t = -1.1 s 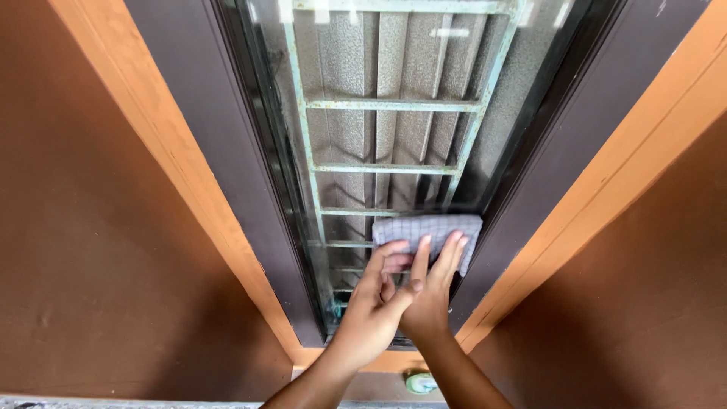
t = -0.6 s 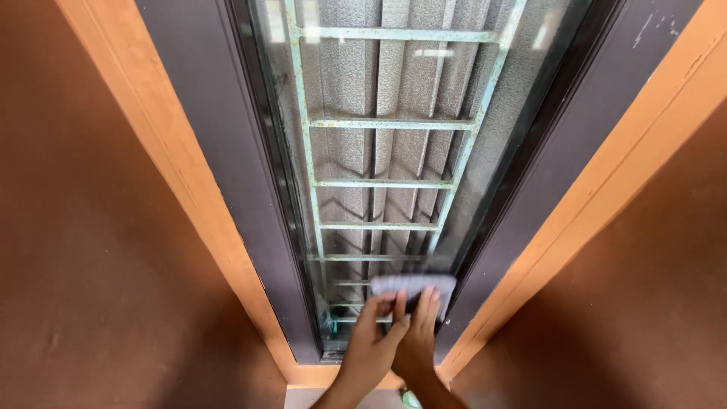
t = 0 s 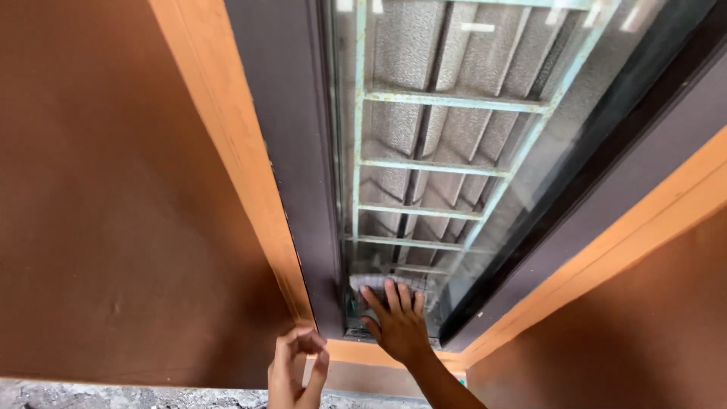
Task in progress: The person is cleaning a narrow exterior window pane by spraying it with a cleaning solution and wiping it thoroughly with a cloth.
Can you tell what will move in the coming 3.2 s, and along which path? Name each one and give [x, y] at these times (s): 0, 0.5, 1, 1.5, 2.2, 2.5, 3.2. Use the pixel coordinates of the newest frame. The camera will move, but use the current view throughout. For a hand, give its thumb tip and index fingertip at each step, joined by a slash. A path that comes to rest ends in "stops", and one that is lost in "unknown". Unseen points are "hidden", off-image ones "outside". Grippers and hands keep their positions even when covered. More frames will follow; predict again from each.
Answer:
grey checked cloth: [384, 295] [378, 290] [393, 204] outside outside outside [378, 330]
left hand: [322, 347]/[314, 327] [310, 365]/[306, 343] [321, 366]/[318, 347] [339, 355]/[337, 342] [333, 360]/[334, 348] [326, 364]/[331, 354] [359, 380]/[346, 340]
right hand: [362, 315]/[365, 286] [356, 301]/[355, 281] [337, 228]/[357, 178] outside outside outside [397, 331]/[398, 327]

